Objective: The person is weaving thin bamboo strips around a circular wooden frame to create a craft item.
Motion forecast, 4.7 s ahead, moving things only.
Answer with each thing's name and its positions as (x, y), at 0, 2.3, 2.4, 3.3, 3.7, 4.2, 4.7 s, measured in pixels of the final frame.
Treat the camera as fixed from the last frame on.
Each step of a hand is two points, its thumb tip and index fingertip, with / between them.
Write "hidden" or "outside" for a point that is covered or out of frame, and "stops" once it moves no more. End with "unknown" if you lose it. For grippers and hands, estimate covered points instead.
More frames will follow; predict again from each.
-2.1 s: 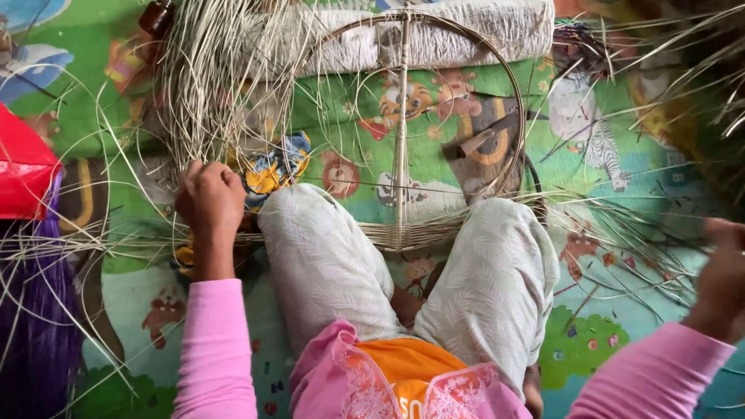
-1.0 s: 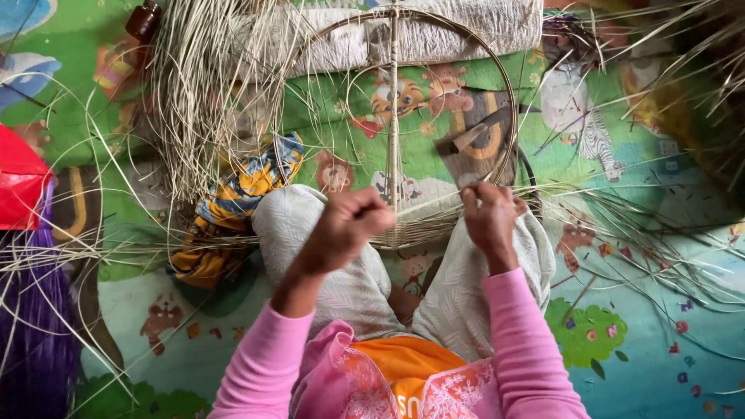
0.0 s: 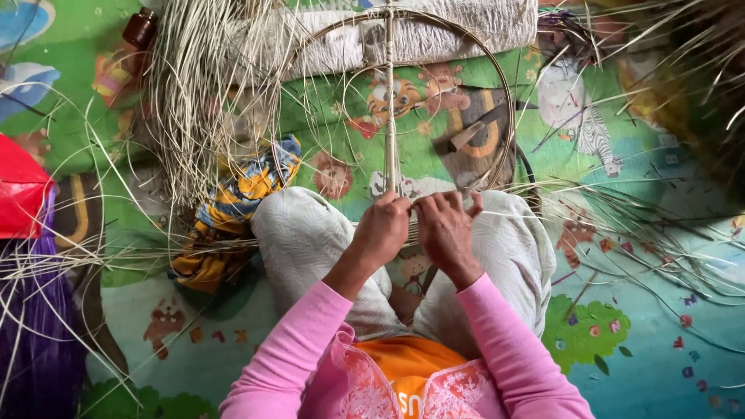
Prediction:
thin pale bamboo strip: (412, 206) (520, 234) (508, 222) (442, 198) (439, 205) (451, 229) (465, 217)
left hand: (401, 213)/(406, 214) (294, 176)/(294, 181) (322, 180)/(321, 182) (342, 183)/(340, 183) (306, 172)/(296, 191) (434, 231)/(431, 234) (349, 199)/(346, 203)

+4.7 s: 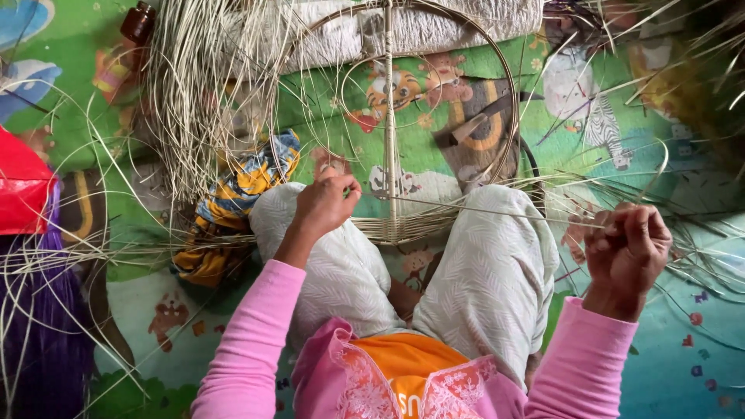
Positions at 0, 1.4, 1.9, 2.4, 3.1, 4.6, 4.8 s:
thin pale bamboo strip: (471, 208) (408, 192) (414, 202) (412, 201) (410, 202) (400, 200) (399, 200)
left hand: (355, 191)/(352, 196) (380, 211)/(377, 206) (394, 226)/(397, 207) (395, 229)/(393, 219) (399, 226)/(398, 214) (384, 203)/(386, 192) (384, 203)/(386, 191)
right hand: (647, 212)/(629, 223) (429, 193)/(433, 195) (430, 199)/(426, 202) (427, 201)/(422, 203) (427, 199)/(422, 204) (414, 203)/(413, 203) (413, 203)/(412, 203)

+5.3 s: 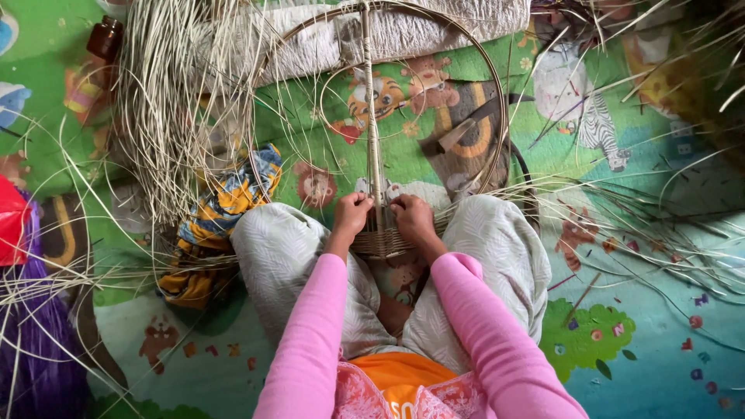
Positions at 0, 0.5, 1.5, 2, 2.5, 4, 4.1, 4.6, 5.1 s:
thin pale bamboo strip: (383, 205) (382, 204) (369, 216) (370, 219) (388, 218) (381, 219) stops
left hand: (372, 202)/(371, 202) (361, 203)/(365, 192) (330, 212)/(329, 212) (327, 217)/(328, 216) (374, 225)/(379, 225) (362, 228)/(368, 221) (362, 232)/(366, 221) (354, 224)/(367, 215) (354, 230)/(357, 228)
right hand: (392, 208)/(392, 206) (394, 208)/(396, 207) (396, 217)/(398, 216) (396, 218)/(395, 220) (394, 222)/(392, 221) (387, 226)/(391, 204) stops

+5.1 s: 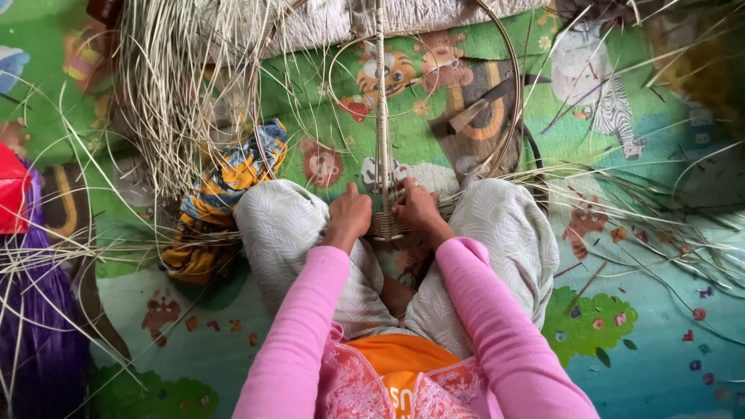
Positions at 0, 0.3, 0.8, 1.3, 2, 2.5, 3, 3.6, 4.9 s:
thin pale bamboo strip: hidden hidden hidden hidden (265, 117) (247, 121) (388, 221) (397, 225) (457, 216)
left hand: (360, 211)/(363, 209) (364, 201)/(368, 186) (374, 204)/(370, 192) (375, 207)/(373, 201) (282, 134)/(276, 120) (255, 133)/(263, 131) (398, 249)/(399, 236) (382, 229)/(386, 235) (350, 278)/(353, 278)
right hand: (393, 211)/(400, 189) (397, 201)/(404, 179) (396, 212)/(397, 186) (398, 213)/(399, 192) (418, 190)/(421, 182) (418, 197)/(422, 194) (387, 223)/(385, 219) (418, 226)/(412, 203) (576, 168)/(574, 167)

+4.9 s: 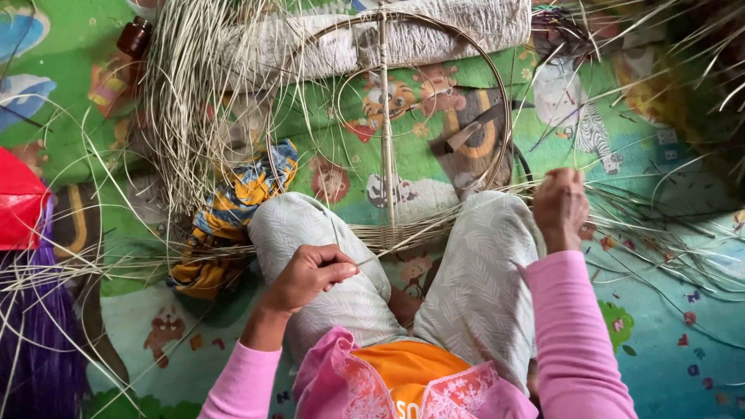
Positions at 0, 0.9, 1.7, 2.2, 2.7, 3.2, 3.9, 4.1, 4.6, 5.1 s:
thin pale bamboo strip: (448, 219) (392, 248) (411, 228) (415, 226) (425, 214) (421, 213) (398, 211) (411, 212) (413, 207) (396, 213)
left hand: (352, 271)/(355, 271) (378, 258)/(384, 259) (411, 238)/(414, 237) (374, 231)/(374, 231) (359, 213)/(360, 215) (364, 211)/(364, 212) (393, 218)/(392, 217) (373, 213)/(371, 215) (341, 198)/(338, 200) (380, 198)/(378, 204)
right hand: (551, 177)/(550, 177) (412, 239)/(406, 232) (417, 225)/(413, 233) (477, 210)/(476, 216) (524, 187)/(506, 175) (507, 197)/(498, 205) (423, 210)/(418, 202) (466, 196)/(458, 193) (520, 180)/(570, 173) (404, 219)/(406, 222)

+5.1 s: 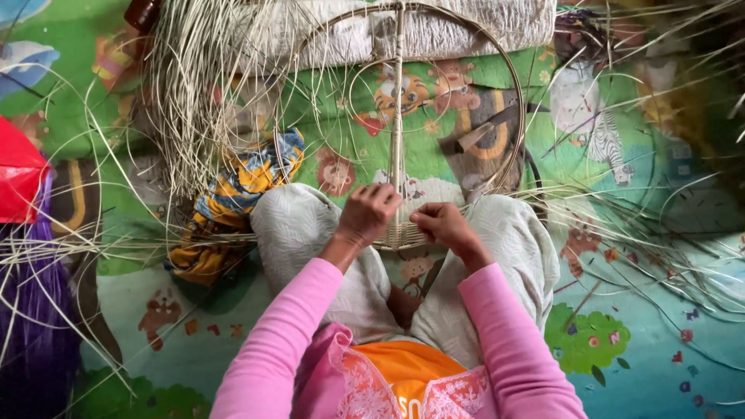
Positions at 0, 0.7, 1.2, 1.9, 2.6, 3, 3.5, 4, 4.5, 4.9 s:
thin pale bamboo strip: (406, 211) (404, 202) (404, 201) (396, 199) (340, 197) (381, 200) (381, 201) (337, 221) (334, 225) (395, 217)
left hand: (391, 194)/(388, 201) (395, 196)/(391, 206) (397, 199)/(392, 205) (386, 204)/(386, 207) (139, 199)/(137, 191) (336, 164)/(346, 170) (339, 183)/(340, 188) (160, 251)/(163, 253) unknown
right hand: (413, 217)/(414, 221) (411, 208)/(412, 209) (411, 206)/(412, 208) (401, 203)/(406, 207) (412, 204)/(418, 205) (408, 207)/(414, 209) (410, 208)/(415, 211) (410, 211)/(416, 214) (409, 213)/(415, 215) (416, 214)/(422, 217)

